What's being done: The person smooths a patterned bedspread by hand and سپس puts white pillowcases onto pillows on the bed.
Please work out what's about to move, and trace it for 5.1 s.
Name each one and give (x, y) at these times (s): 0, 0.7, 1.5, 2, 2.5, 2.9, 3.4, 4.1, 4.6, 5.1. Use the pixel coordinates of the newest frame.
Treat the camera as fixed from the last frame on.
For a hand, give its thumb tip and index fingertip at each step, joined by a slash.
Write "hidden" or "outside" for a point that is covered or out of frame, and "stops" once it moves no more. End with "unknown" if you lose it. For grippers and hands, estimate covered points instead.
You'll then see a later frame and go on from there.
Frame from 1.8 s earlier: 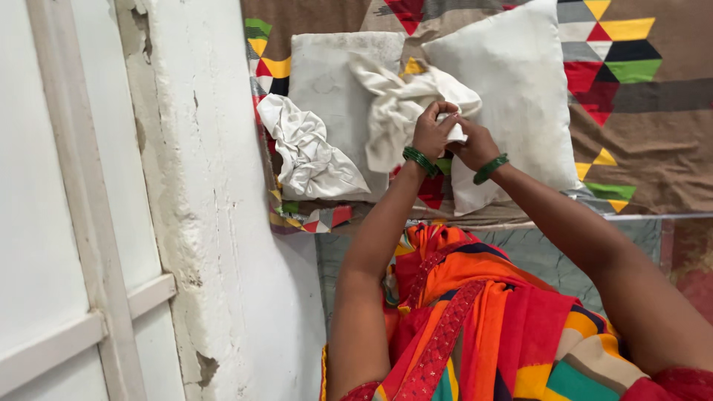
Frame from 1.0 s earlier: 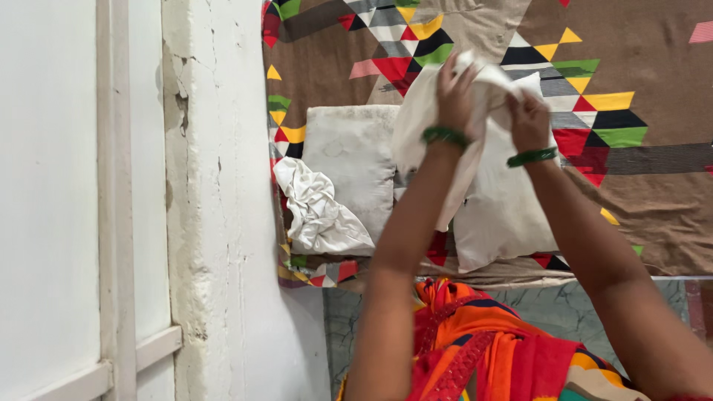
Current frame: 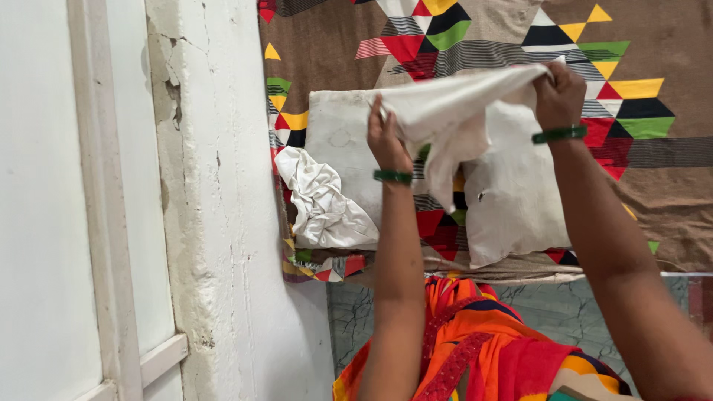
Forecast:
white pillowcase: (451, 117) (448, 165) (423, 149) (418, 147) (424, 138) (378, 79) (375, 161) (357, 153) stops
plump white pillow: (515, 184) (515, 184) (515, 184) (515, 184) (515, 184) (515, 184) (515, 184) (520, 153) (534, 149) (550, 160)
left hand: (391, 113)/(377, 94) (465, 164)/(459, 156) (396, 159)/(407, 149) (363, 162)/(365, 145) (327, 119)/(327, 124) (219, 130)/(218, 104) (344, 254)/(344, 254) (439, 246)/(433, 240) (461, 257)/(454, 252) (468, 240)/(465, 242)
right hand: (538, 72)/(536, 64) (496, 130)/(502, 122) (547, 138)/(561, 121) (536, 139)/(526, 118) (518, 104)/(514, 80) (506, 88)/(502, 65) (460, 215)/(447, 205) (522, 229)/(554, 220) (506, 229)/(525, 212) (536, 203)/(535, 189)

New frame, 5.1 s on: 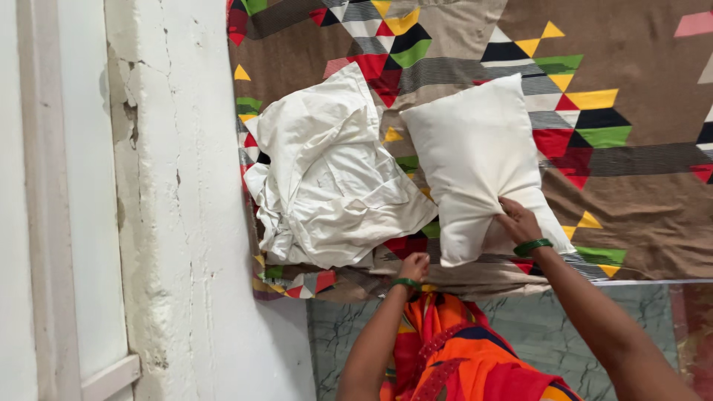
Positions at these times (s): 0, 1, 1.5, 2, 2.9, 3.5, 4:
white pillowcase: (336, 173) (336, 173) (336, 173) (336, 173) (336, 173) (336, 173) (326, 136)
plump white pillow: (481, 169) (461, 235) (449, 234) (442, 225) (429, 214) (411, 191) (358, 195)
left hand: (433, 252)/(431, 254) (432, 254)/(438, 246) (427, 261)/(407, 232) (438, 270)/(431, 254) (441, 255)/(441, 244) (349, 198)/(344, 192) (304, 198)/(306, 193)
right hand: (495, 213)/(495, 200) (489, 231)/(513, 237) (476, 238)/(472, 212) (446, 238)/(457, 225) (425, 235)/(458, 208) (450, 218)/(457, 201) (425, 228)/(416, 211)

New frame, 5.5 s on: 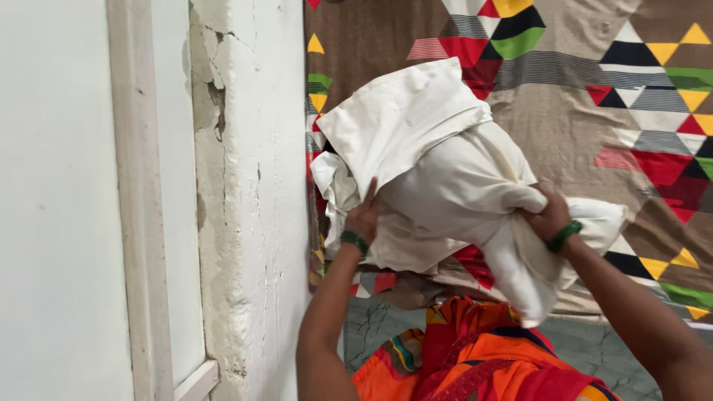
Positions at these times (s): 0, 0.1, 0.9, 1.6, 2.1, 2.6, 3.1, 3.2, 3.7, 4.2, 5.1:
white pillowcase: (396, 123) (399, 122) (404, 194) (419, 144) (430, 180) (489, 124) (513, 133) (497, 153) (436, 209) (427, 197) (428, 205)
plump white pillow: (490, 206) (488, 204) (527, 269) (527, 256) (543, 252) (513, 235) (554, 212) (547, 219) (526, 205) (521, 203) (505, 207)
left hand: (363, 212)/(383, 189) (383, 221)/(396, 189) (438, 155)/(430, 133) (517, 139)/(517, 125) (539, 219)/(541, 213) (448, 185)/(430, 161) (440, 190)/(443, 184) (434, 191)/(436, 178) (407, 197)/(404, 179) (451, 226)/(447, 212) (413, 191)/(413, 186)
right hand: (517, 208)/(522, 191) (510, 209)/(515, 193) (479, 267)/(471, 250) (484, 250)/(473, 228) (481, 242)/(472, 227) (541, 203)/(551, 185) (621, 185)/(596, 175) (616, 187)/(597, 181) (578, 191)/(561, 184) (577, 193)/(558, 189) (561, 196)/(541, 196)

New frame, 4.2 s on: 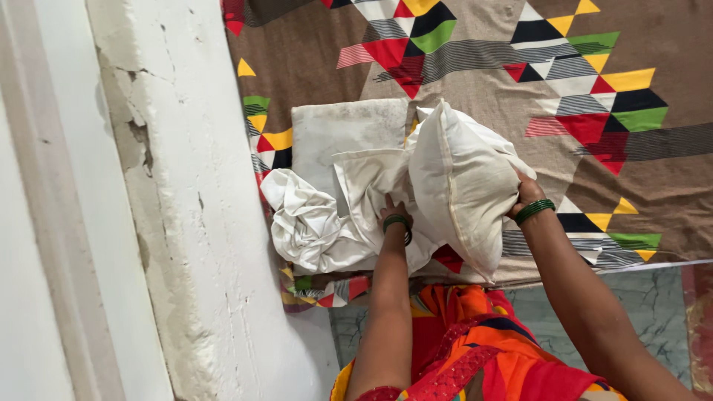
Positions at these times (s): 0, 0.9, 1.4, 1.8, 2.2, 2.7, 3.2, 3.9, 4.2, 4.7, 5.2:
white pillowcase: (384, 195) (386, 202) (448, 169) (446, 173) (446, 171) (417, 156) (403, 162) (418, 162) (418, 163) (420, 163) (444, 179)
plump white pillow: (466, 184) (454, 190) (402, 215) (438, 200) (444, 198) (399, 199) (410, 183) (404, 179) (405, 174) (402, 172) (386, 177)
left hand: (409, 218)/(404, 205) (365, 191)/(365, 186) (342, 176)/(340, 170) (429, 207)/(432, 184) (422, 191)/(423, 172) (320, 170)/(318, 164) (369, 228)/(357, 221) (376, 242)/(367, 238) (370, 213)/(355, 211) (409, 204)/(408, 187) (421, 211)/(414, 186)
right hand: (512, 164)/(496, 164) (501, 170)/(485, 174) (421, 207)/(445, 198) (399, 230)/(395, 201) (400, 225)/(393, 209) (424, 168)/(418, 152) (414, 156)/(417, 130) (374, 237)/(368, 233) (430, 193)/(428, 191) (446, 180)/(451, 183) (452, 196)/(443, 198)

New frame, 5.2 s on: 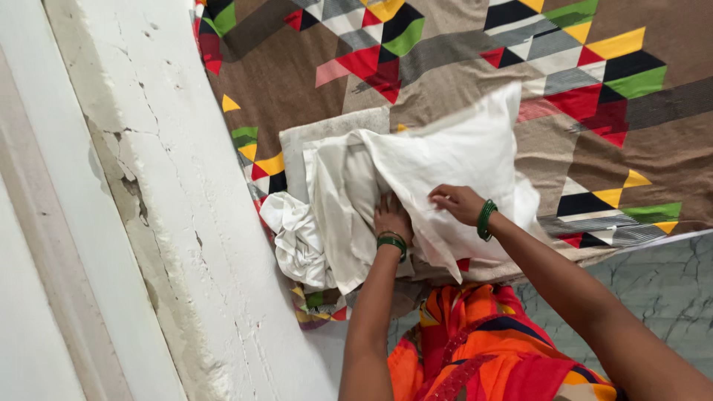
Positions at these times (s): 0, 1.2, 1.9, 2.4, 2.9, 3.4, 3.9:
white pillowcase: (429, 184) (438, 197) (507, 117) (468, 147) (467, 145) (466, 148) (457, 162)
plump white pillow: (373, 189) (390, 201) (497, 108) (466, 145) (465, 145) (464, 148) (457, 163)
left hand: (412, 218)/(402, 194) (440, 237)/(426, 227) (390, 220)/(392, 220) (405, 240)/(401, 240) (429, 218)/(395, 212) (424, 235)/(422, 235) (409, 235)/(389, 221)
right hand: (437, 200)/(430, 202) (483, 203)/(485, 201) (492, 187)/(507, 179) (513, 238)/(517, 227) (514, 208)/(532, 206) (506, 200)/(518, 191) (463, 186)/(470, 164)

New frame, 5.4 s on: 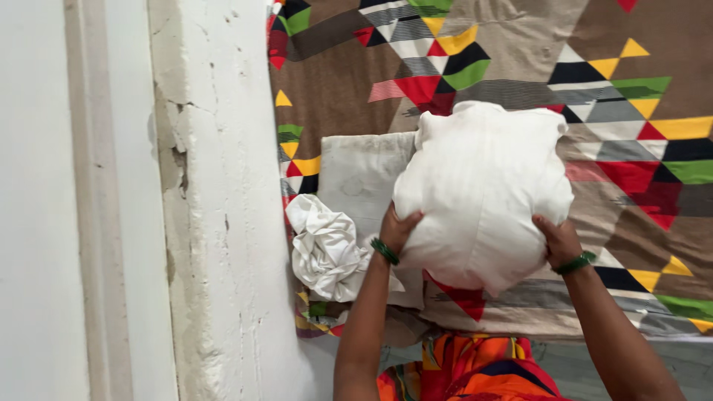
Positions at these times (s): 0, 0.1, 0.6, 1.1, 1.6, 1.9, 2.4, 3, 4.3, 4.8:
white pillowcase: (485, 195) (467, 176) (336, 89) (329, 101) stops
plump white pillow: (485, 195) (467, 176) (336, 89) (329, 101) stops
white pillowcase: (328, 251) (328, 251) (328, 251) (335, 248) (334, 255) (333, 260) (380, 319) (419, 270) (515, 294) (558, 304)
flat stained grey-white pillow: (362, 189) (362, 189) (362, 189) (362, 189) (365, 219) (362, 222) (413, 250) (524, 235) (632, 298) (632, 298)
left hand: (420, 212)/(413, 198) (403, 193)/(395, 177) (274, 136)/(256, 135) (338, 231)/(314, 229) (345, 258)/(334, 254) (346, 268)/(332, 262) (338, 292)/(331, 295) (399, 254)/(390, 245) (518, 273)/(504, 236) (498, 254)/(482, 251)
right hand: (535, 216)/(531, 210) (519, 196)/(518, 180) (386, 113)/(402, 105) (401, 217)/(416, 193) (388, 248)/(406, 249) (388, 245)/(403, 249) (444, 267)/(441, 257) (551, 246)/(556, 230) (540, 273)/(546, 264) (604, 246)/(598, 240)

